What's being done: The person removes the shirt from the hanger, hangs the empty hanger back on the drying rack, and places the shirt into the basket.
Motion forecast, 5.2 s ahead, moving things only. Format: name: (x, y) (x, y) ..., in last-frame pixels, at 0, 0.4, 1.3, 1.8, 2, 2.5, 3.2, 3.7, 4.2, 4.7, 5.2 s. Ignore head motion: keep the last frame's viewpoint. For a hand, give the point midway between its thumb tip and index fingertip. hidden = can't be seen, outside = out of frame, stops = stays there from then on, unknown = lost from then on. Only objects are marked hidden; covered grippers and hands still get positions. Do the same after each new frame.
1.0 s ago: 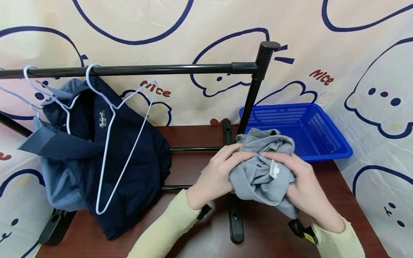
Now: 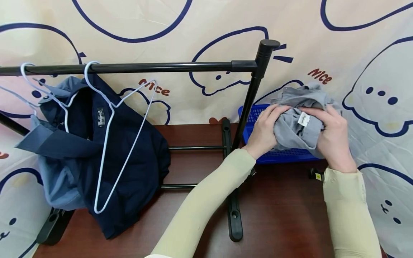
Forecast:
gray shirt: (301, 120) (289, 127) (284, 131) (283, 130) (286, 130) (304, 136) stops
left hand: (286, 120) (273, 127) (265, 138) (269, 136) (273, 133) (289, 121) (272, 131) (251, 136) (214, 131) (192, 128) (182, 130)
right hand: (301, 115) (297, 123) (288, 130) (296, 131) (297, 130) (302, 117) (298, 112) (292, 109) (284, 115) (252, 111) (206, 81)

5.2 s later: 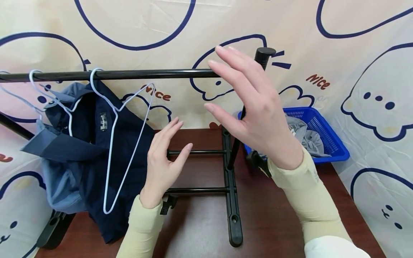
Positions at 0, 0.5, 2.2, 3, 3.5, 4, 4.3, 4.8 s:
navy blue shirt: (118, 161) (118, 161) (118, 161) (120, 161) (123, 159) (123, 155) (124, 152) (125, 151)
light blue wire hanger: (70, 113) (70, 113) (70, 113) (70, 113) (74, 113) (75, 109) (74, 104) (70, 106)
right hand: (205, 86) (197, 78) (195, 71) stops

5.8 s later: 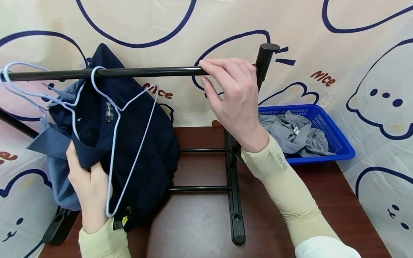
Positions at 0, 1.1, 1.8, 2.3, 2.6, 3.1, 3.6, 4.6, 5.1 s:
navy blue shirt: (132, 145) (155, 168) (161, 171) (168, 172) (169, 172) (174, 172) (173, 171) (208, 192) (213, 201)
light blue wire hanger: (72, 108) (141, 135) (157, 147) (163, 145) (160, 142) (167, 144) (158, 146) (210, 157) (221, 165)
left hand: (82, 141) (130, 159) (141, 164) (147, 169) (142, 170) (141, 170) (133, 171) (179, 180) (189, 182)
right hand: (197, 68) (196, 68) (196, 68) (196, 69) (195, 75) (205, 117) (209, 147) (255, 168) (263, 180)

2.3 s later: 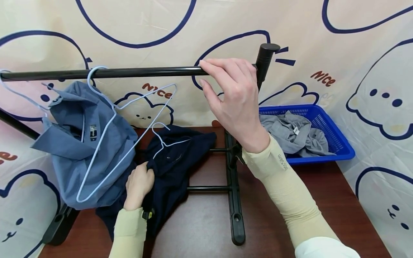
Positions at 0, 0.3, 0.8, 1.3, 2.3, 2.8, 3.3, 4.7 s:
navy blue shirt: (168, 172) (170, 173) (174, 172) (173, 171) (209, 193) (213, 201) (214, 194) (214, 198)
light blue wire hanger: (163, 145) (161, 142) (167, 144) (159, 146) (211, 158) (222, 166) (230, 152) (247, 157)
left hand: (147, 169) (142, 170) (141, 170) (133, 172) (179, 180) (190, 182) (185, 164) (204, 169)
right hand: (196, 69) (195, 75) (205, 117) (209, 147) (255, 168) (263, 180) (267, 168) (248, 165)

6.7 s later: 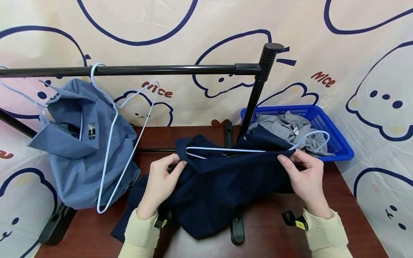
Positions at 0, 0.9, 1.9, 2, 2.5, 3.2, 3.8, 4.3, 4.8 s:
navy blue shirt: (215, 186) (215, 186) (209, 195) (209, 196) (204, 194) (205, 193) (208, 197) stops
light blue wire hanger: (289, 150) (279, 153) (237, 155) (235, 156) (241, 153) (242, 153) (225, 159) (217, 161) (212, 162)
left hand: (182, 162) (178, 159) (191, 172) (191, 174) (167, 147) (154, 143) (200, 157) (212, 161) (209, 162)
right hand: (280, 160) (266, 161) (230, 163) (228, 164) (236, 165) (242, 165) (222, 165) (215, 168) (212, 169)

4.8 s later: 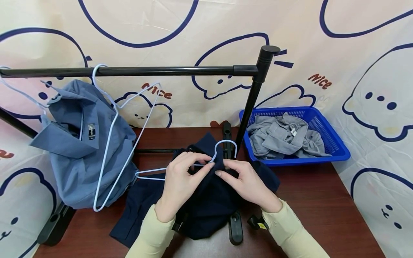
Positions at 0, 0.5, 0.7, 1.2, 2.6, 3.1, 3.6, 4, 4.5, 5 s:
light blue wire hanger: (210, 162) (205, 160) (200, 159) (185, 153) (144, 155) (129, 155) (128, 155) (122, 154) (114, 152) (102, 148)
left hand: (207, 162) (202, 160) (197, 158) (183, 149) (139, 152) (122, 152) (120, 151) (115, 151) (107, 149) (94, 145)
right hand: (211, 169) (212, 172) (213, 173) (218, 174) (226, 164) (227, 157) (227, 145) (226, 124) (212, 91) (198, 75)

